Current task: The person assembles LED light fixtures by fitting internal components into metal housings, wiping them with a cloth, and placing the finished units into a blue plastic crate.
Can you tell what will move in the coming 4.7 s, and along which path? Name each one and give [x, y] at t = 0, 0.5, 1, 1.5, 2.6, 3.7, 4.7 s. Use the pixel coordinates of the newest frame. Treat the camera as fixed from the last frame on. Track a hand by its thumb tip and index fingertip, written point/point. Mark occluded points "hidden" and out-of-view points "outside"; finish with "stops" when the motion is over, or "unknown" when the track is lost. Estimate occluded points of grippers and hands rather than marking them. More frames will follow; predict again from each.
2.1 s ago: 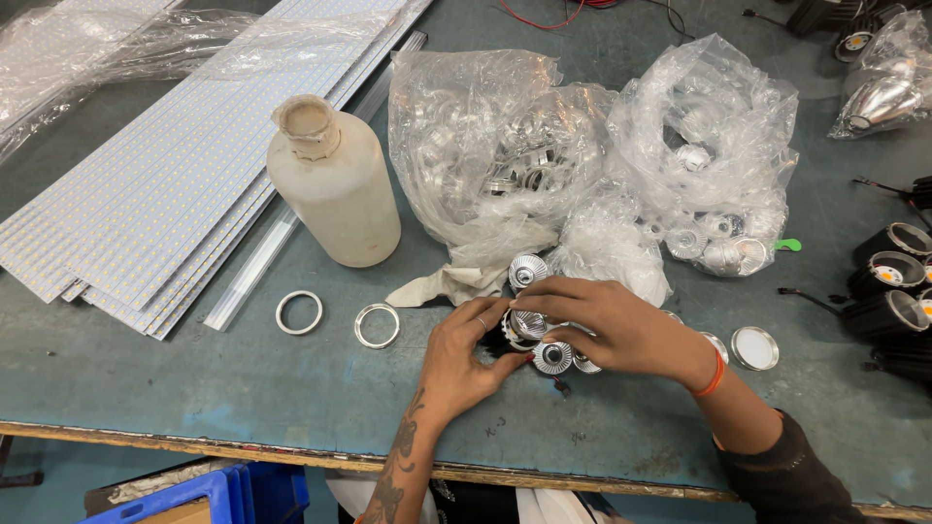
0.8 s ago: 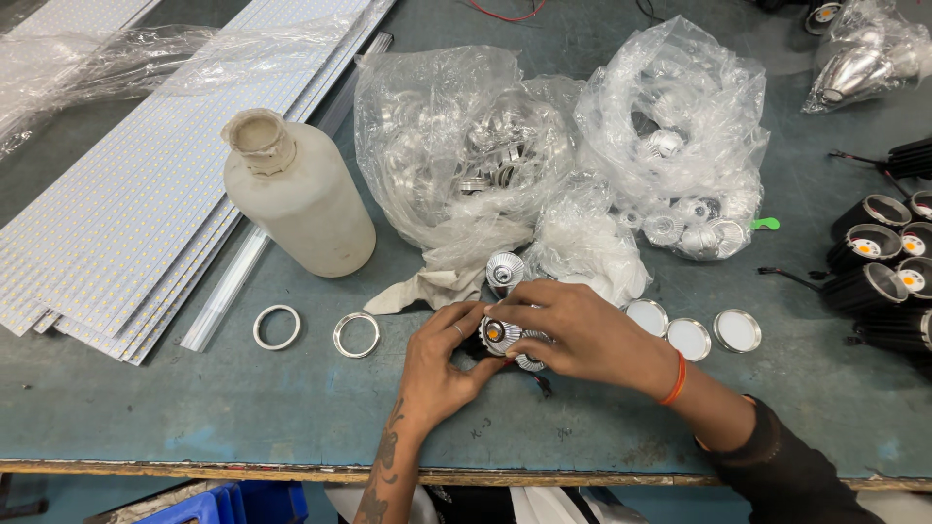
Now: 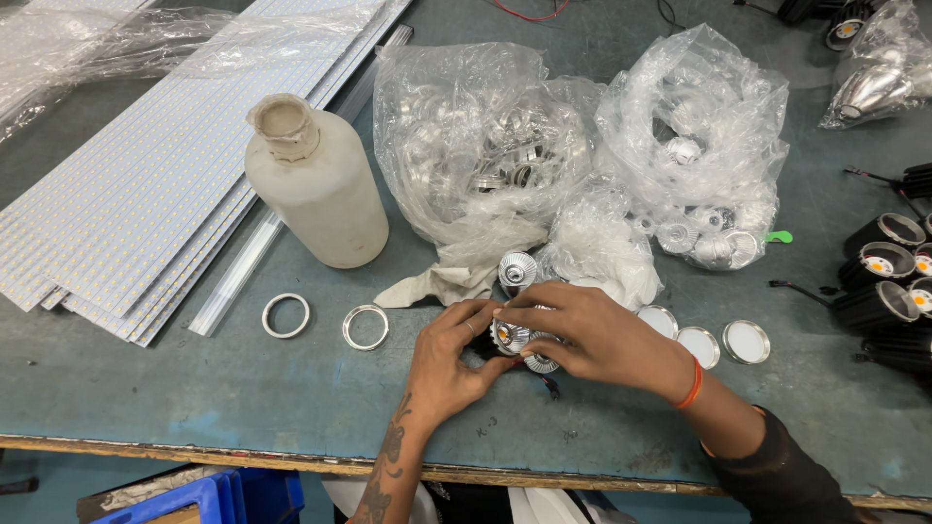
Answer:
silver faceted reflector cup: [511, 333] [515, 333] [514, 335] [512, 333] [515, 330] [529, 319] [553, 274]
right hand: [527, 355]/[498, 316] [536, 356]/[502, 317] [534, 360]/[500, 329] [529, 355]/[500, 325] [537, 344]/[502, 322] [549, 347]/[520, 298] [579, 276]/[543, 249]

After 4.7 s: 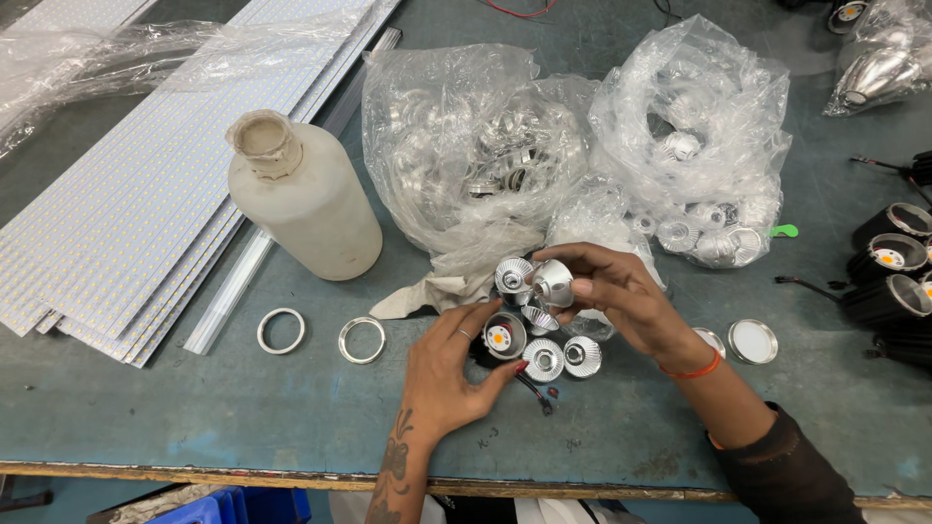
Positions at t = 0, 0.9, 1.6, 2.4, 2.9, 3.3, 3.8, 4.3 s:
black cylindrical LED housing: [498, 339] [476, 348] [476, 348] [488, 351] [493, 353] [491, 350] stops
silver faceted reflector cup: [550, 282] [512, 333] [491, 333] [515, 353] [511, 352] [510, 347] stops
left hand: [520, 367]/[498, 302] [521, 364]/[498, 311] [502, 355]/[485, 316] [514, 374]/[495, 302] stops
right hand: [576, 285]/[540, 257] [531, 311]/[510, 307] [502, 365]/[502, 311] [533, 378]/[506, 331] [534, 378]/[505, 336] [537, 371]/[498, 332] [552, 355]/[495, 326] [555, 354]/[498, 325]

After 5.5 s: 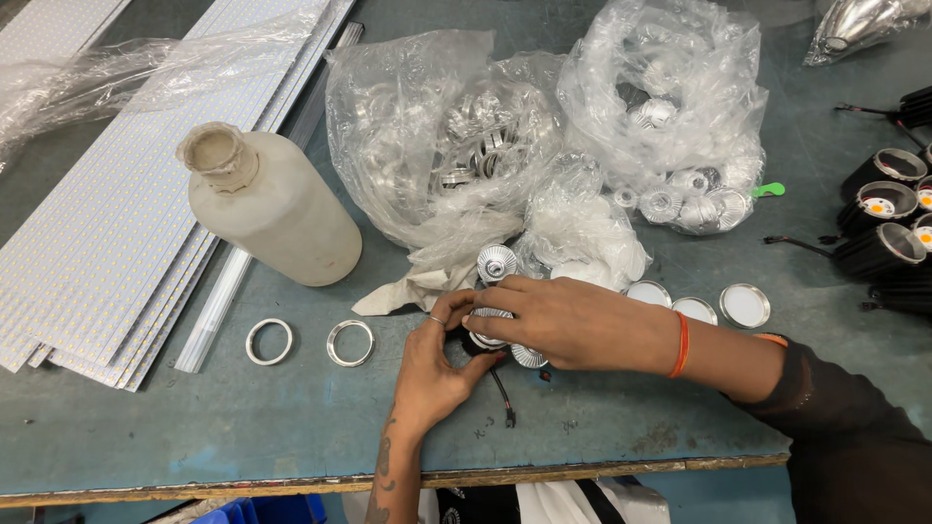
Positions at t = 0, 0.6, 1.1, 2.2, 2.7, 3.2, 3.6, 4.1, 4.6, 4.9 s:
black cylindrical LED housing: [479, 336] [478, 338] [473, 342] [469, 354] [483, 365] [485, 357] [483, 340] [481, 337] [485, 340] [476, 334]
silver faceted reflector cup: [491, 327] [489, 330] [482, 336] [456, 327] [472, 346] [476, 342] [490, 335] [487, 332] [492, 334] [491, 326]
silver ring cap with white diffuser: [693, 313] [693, 313] [693, 313] [693, 313] [693, 313] [693, 313] [693, 313] [693, 313] [684, 317] [647, 291]
left hand: [501, 359]/[479, 295] [499, 359]/[480, 294] [494, 363]/[480, 299] [480, 361]/[483, 308] [496, 371]/[491, 328] [498, 372]/[493, 322] [505, 364]/[494, 309] [507, 361]/[490, 307] [492, 362]/[483, 311] [492, 363]/[479, 301]
right hand: [534, 340]/[471, 322] [522, 344]/[472, 327] [500, 362]/[472, 316] [475, 392]/[468, 315] [474, 403]/[451, 331] [477, 407]/[456, 325] [611, 269]/[608, 244] [674, 347]/[689, 287] [673, 339]/[682, 288] [636, 326]/[639, 261]

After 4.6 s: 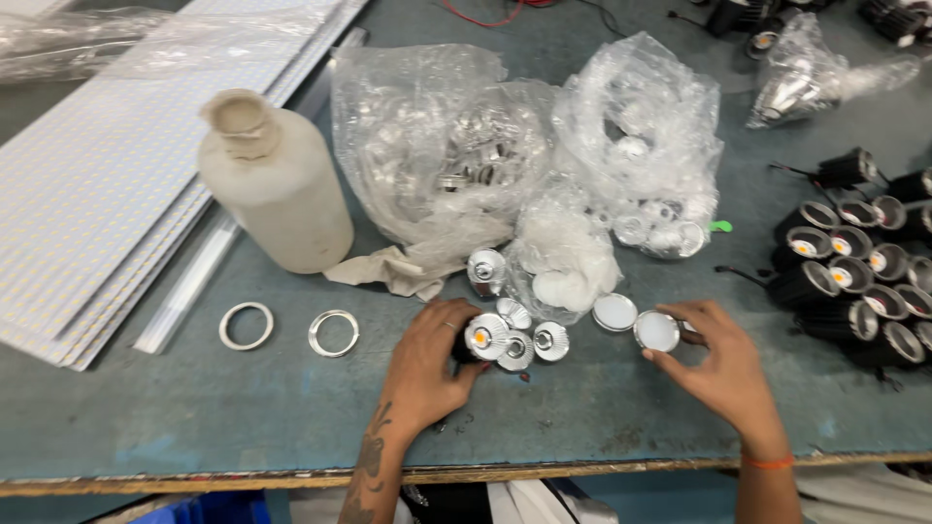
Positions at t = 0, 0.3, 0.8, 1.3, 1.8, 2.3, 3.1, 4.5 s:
black cylindrical LED housing: [479, 341] [473, 333] [464, 338] [506, 336] [489, 344] [455, 338] [463, 350] [445, 345]
silver ring cap with white diffuser: [657, 332] [632, 304] [524, 333] [544, 325] [512, 335] [455, 334] [468, 342] [449, 337]
left hand: [484, 363]/[480, 311] [486, 363]/[478, 301] [481, 365]/[463, 306] [516, 365]/[512, 299] [505, 358]/[490, 311] [469, 349]/[450, 315] [474, 344]/[457, 319] [464, 340]/[460, 330]
right hand: [647, 351]/[655, 306] [619, 334]/[624, 275] [520, 362]/[501, 300] [534, 353]/[517, 299] [498, 370]/[495, 310] [438, 358]/[453, 303] [448, 345]/[465, 325] [423, 336]/[446, 316]

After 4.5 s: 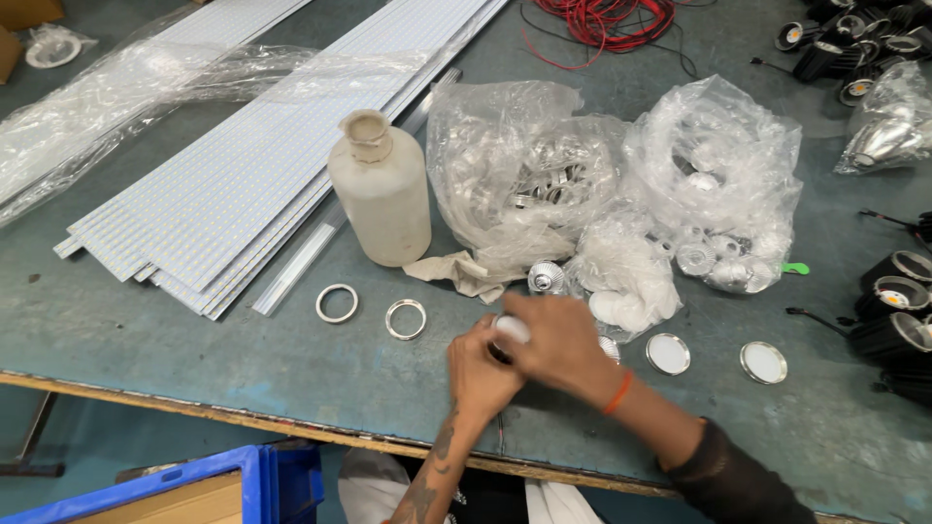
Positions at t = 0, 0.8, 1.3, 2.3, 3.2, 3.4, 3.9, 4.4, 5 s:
black cylindrical LED housing: [504, 345] [505, 364] [567, 306] [568, 318] [553, 359] [553, 382] [555, 379] [550, 374] [547, 364]
silver ring cap with white diffuser: [511, 332] [509, 360] [573, 287] [577, 311] [564, 351] [568, 379] [570, 377] [567, 373] [563, 360]
left hand: [522, 343]/[519, 333] [532, 376]/[515, 361] [571, 302]/[562, 279] [593, 351]/[592, 329] [575, 395]/[561, 362] [560, 416]/[551, 383] [571, 410]/[569, 381] [562, 407]/[548, 375] [562, 362]/[550, 350]
right hand: [486, 331]/[508, 317] [485, 368]/[507, 348] [560, 285]/[578, 275] [572, 330]/[581, 281] [558, 393]/[564, 318] [553, 399]/[560, 346] [555, 392]/[560, 342] [555, 383]/[563, 347] [552, 353]/[560, 339]

